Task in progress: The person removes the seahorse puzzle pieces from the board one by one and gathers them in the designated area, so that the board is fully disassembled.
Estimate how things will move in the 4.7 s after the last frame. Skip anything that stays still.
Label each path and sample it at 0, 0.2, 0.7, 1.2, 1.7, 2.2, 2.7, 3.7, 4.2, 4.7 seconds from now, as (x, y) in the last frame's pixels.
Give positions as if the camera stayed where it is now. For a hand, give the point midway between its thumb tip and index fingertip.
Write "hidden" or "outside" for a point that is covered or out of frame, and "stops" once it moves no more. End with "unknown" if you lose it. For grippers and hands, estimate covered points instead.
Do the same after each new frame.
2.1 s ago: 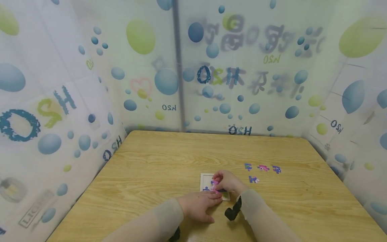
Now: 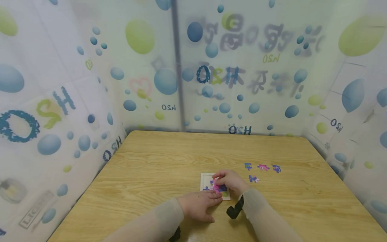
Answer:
pink puzzle piece: (215, 184) (215, 184) (217, 181) (231, 174) (252, 176) (262, 176) (266, 179) stops
right hand: (211, 181) (211, 180) (213, 176) (226, 169) (246, 169) (257, 172) (261, 176) (253, 172) (230, 171) (218, 180)

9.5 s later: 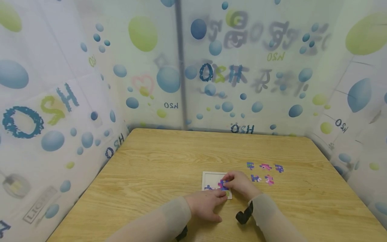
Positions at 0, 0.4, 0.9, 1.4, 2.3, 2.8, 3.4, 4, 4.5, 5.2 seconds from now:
purple and magenta puzzle piece: (223, 184) (223, 184) (223, 184) (225, 182) (270, 180) (281, 181) stops
right hand: (220, 183) (220, 183) (221, 182) (223, 179) (267, 179) (281, 181) (282, 180) (258, 176) (224, 182) (222, 185)

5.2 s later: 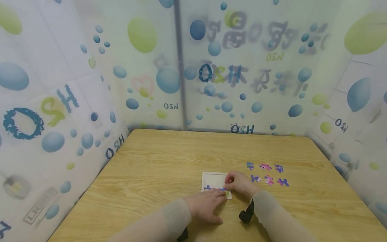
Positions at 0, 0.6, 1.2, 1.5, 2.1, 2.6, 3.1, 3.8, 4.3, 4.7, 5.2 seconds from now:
left hand: (221, 210) (210, 210) (207, 211) unknown
right hand: (222, 185) (222, 186) (221, 184) (210, 183) (204, 187) stops

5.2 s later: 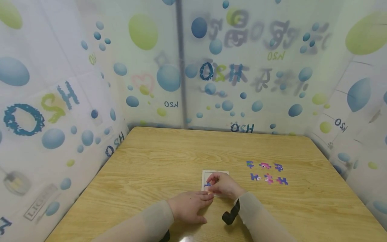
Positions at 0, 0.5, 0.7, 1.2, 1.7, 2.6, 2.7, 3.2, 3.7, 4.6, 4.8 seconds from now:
blue and orange puzzle piece: (208, 188) (208, 188) (208, 188) (208, 188) (208, 187) (208, 186) (208, 186) (208, 186) (212, 183) (252, 186) (256, 189)
right hand: (204, 186) (205, 186) (205, 186) (205, 186) (205, 185) (206, 184) (206, 184) (206, 184) (209, 180) (248, 183) (253, 185)

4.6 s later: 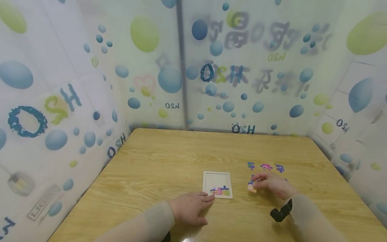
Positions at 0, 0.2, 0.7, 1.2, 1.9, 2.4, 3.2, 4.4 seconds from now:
blue and orange puzzle piece: (252, 187) (257, 190) (261, 192) stops
right hand: (249, 184) (254, 186) (257, 189) (254, 185) (213, 186) (212, 191) stops

